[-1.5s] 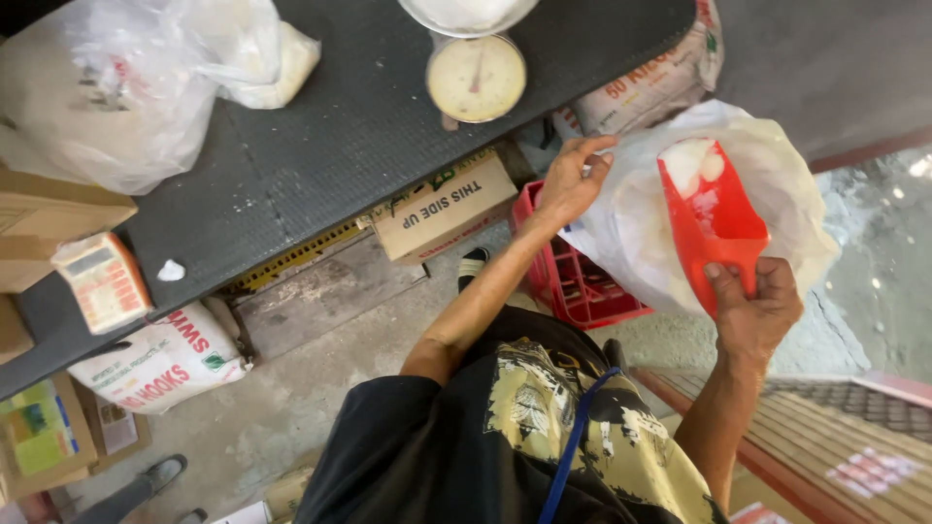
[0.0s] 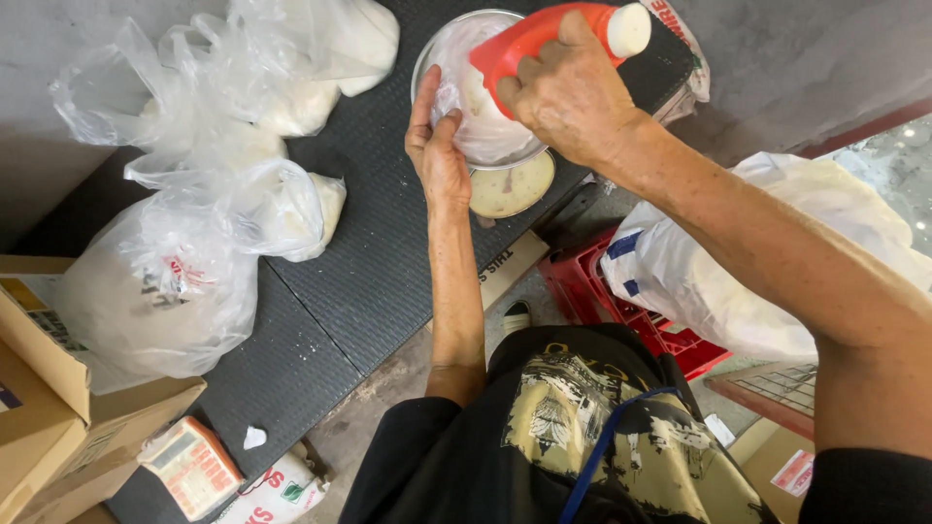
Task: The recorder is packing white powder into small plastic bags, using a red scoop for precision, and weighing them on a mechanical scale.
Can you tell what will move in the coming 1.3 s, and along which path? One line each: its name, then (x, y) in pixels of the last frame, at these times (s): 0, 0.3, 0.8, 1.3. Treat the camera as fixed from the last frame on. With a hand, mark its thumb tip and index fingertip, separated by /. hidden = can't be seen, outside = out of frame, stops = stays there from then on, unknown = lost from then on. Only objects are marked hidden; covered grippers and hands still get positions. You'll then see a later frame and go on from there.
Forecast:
red plastic scoop: (536, 47) (538, 38) (557, 54) (594, 78)
right hand: (532, 97)/(540, 97) (551, 86)/(556, 90) (569, 93)/(569, 93) (622, 107)/(648, 99)

